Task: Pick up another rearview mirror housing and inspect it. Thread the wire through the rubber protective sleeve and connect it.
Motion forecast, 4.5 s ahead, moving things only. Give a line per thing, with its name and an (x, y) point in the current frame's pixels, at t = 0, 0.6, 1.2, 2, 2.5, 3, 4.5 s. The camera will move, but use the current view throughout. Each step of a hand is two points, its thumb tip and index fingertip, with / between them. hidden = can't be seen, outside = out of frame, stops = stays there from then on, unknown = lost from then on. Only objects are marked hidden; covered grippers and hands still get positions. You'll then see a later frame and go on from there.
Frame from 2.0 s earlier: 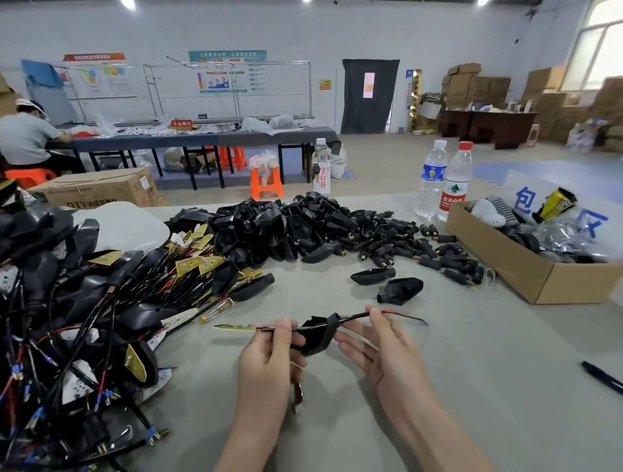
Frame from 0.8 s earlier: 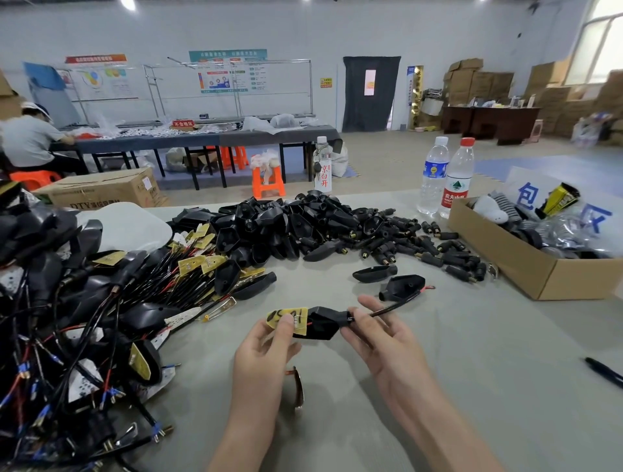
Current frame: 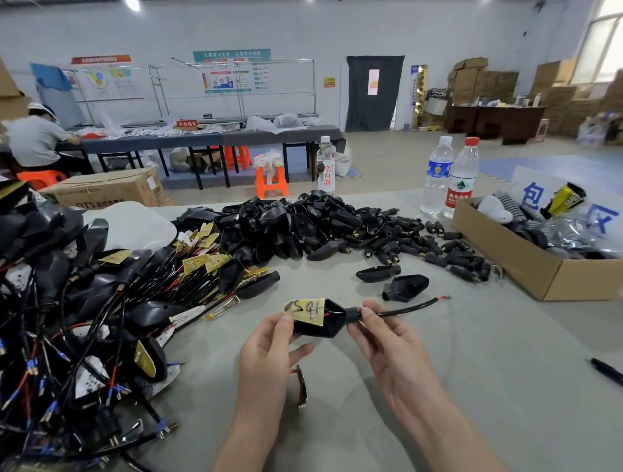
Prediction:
black mirror housing with wired circuit board: (316, 318) (316, 316) (315, 322) (231, 324) (239, 341) (185, 342) (209, 346)
left hand: (285, 315)/(304, 317) (300, 322)/(309, 327) (301, 325)/(302, 313) (222, 326)/(218, 320) (351, 346)/(353, 325) (280, 315)/(280, 313) (335, 337)/(328, 357)
right hand: (363, 313)/(358, 305) (363, 311)/(360, 304) (364, 313)/(359, 309) (388, 309)/(374, 304) (350, 324)/(338, 329) (377, 250)/(369, 240) (376, 308)/(365, 316)

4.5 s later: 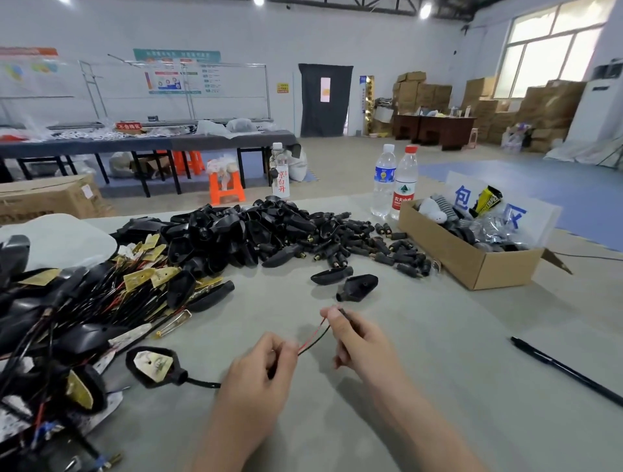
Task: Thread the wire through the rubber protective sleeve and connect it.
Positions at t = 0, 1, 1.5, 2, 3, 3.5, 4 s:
black mirror housing with wired circuit board: (155, 366) (151, 364) (143, 363) (141, 363) (140, 367) (149, 371) (148, 373)
black rubber protective sleeve: (342, 314) (340, 333) (337, 329) (333, 328) (313, 349) (310, 356) (315, 354)
left hand: (289, 341)/(283, 362) (249, 326)/(261, 353) (231, 324)/(242, 358) (230, 325)/(234, 365) (265, 334)/(262, 359) (285, 334)/(280, 356) (267, 322)/(271, 310)
right hand: (328, 309)/(317, 318) (326, 327)/(325, 321) (331, 336)/(323, 327) (328, 336)/(318, 326) (303, 356)/(295, 348) (297, 364)/(289, 356) (311, 353)/(302, 354)

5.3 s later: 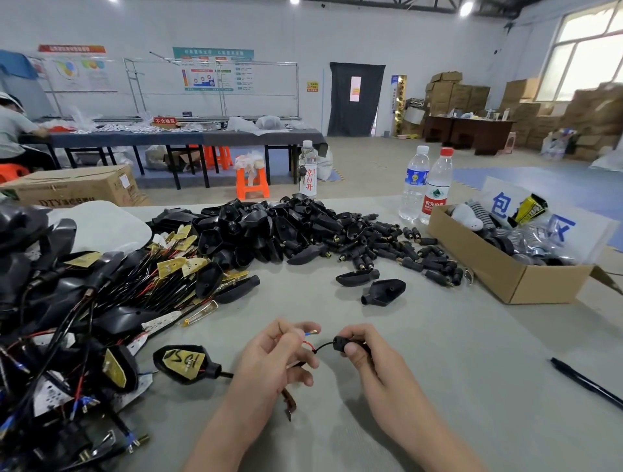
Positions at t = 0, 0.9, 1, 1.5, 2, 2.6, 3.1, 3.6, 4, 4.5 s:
left hand: (304, 334)/(302, 349) (315, 345)/(310, 358) (316, 344)/(310, 358) (314, 346)/(310, 360) (320, 340)/(320, 359) (321, 338)/(320, 361) (320, 341)/(322, 361) (325, 336)/(327, 360) (321, 336)/(324, 357) (318, 338)/(318, 345)
right hand: (349, 344)/(338, 345) (347, 347)/(335, 345) (346, 346)/(335, 345) (345, 347)/(334, 345) (343, 350)/(333, 345) (341, 349)/(332, 344) (342, 349)/(334, 344) (343, 349)/(334, 344) (340, 350)/(328, 340) (336, 359)/(334, 350)

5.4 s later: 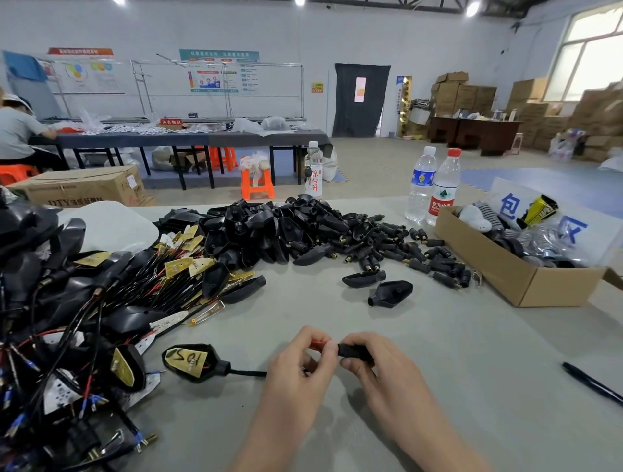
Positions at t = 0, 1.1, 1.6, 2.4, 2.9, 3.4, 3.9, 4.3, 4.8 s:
black mirror housing with wired circuit board: (193, 362) (192, 362) (193, 362) (193, 363) (180, 361) stops
black rubber protective sleeve: (354, 351) (355, 350) (356, 351) (356, 351) (348, 343) (345, 333) stops
left hand: (335, 344)/(334, 350) (331, 340)/(333, 345) (333, 343)/(332, 346) (332, 341)/(334, 347) (304, 324)/(311, 327) (317, 330)/(323, 332) (321, 331)/(324, 334) (321, 331)/(325, 330) (330, 342)/(334, 337)
right hand: (344, 363)/(340, 354) (341, 361)/(340, 354) (342, 360)/(341, 353) (343, 359)/(341, 351) (341, 355)/(345, 333) (355, 342)/(364, 320) (369, 334)/(363, 323) (374, 327)/(367, 316) (385, 319)/(369, 317)

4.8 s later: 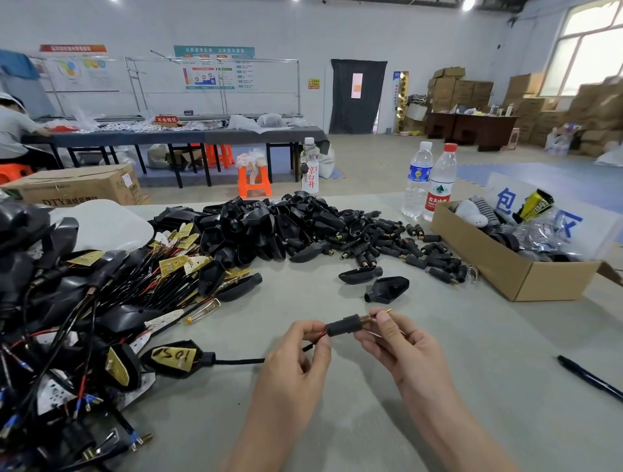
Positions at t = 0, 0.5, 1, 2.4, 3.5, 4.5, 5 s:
black mirror housing with wired circuit board: (176, 358) (195, 348) (220, 338) (246, 358) (255, 344) (262, 345) (279, 343)
black rubber protective sleeve: (344, 326) (356, 328) (360, 325) (347, 338) (385, 321) (324, 338) (333, 341)
left hand: (326, 338)/(330, 333) (326, 345)/(324, 341) (327, 346)/(324, 341) (332, 349)/(331, 347) (308, 342)/(307, 345) (319, 345)/(321, 331) (323, 348)/(321, 338)
right hand: (381, 315)/(365, 313) (402, 305)/(388, 309) (388, 314)/(381, 309) (364, 325)/(364, 315) (415, 303)/(404, 307) (444, 298)/(435, 306) (355, 331)/(348, 331)

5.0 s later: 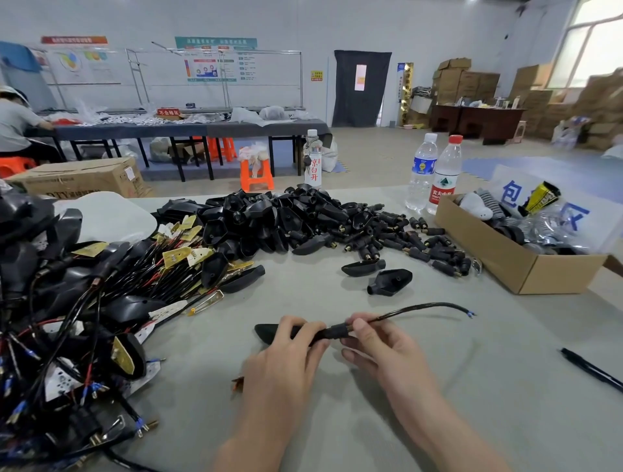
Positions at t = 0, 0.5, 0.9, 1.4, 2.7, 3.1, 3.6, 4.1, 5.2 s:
black mirror housing with wired circuit board: (282, 334) (314, 331) (314, 340) (319, 349) (325, 340) (326, 339) (322, 343) (314, 330) (316, 322)
black rubber protective sleeve: (336, 332) (363, 321) (364, 325) (368, 324) (375, 327) (375, 327) (368, 325) (370, 318) (367, 306)
left hand: (326, 338)/(324, 328) (306, 330)/(305, 316) (307, 330)/(310, 332) (303, 330)/(310, 332) (311, 338)/(322, 328) (312, 341)/(324, 339) (319, 343)/(322, 332) (307, 326)/(317, 314) (308, 321)/(322, 311)
right hand: (358, 322)/(350, 322) (390, 315)/(381, 310) (390, 316)/(382, 309) (392, 314)/(382, 309) (398, 315)/(387, 310) (398, 316)/(386, 311) (395, 313)/(382, 309) (398, 308)/(385, 305) (389, 308)/(375, 297)

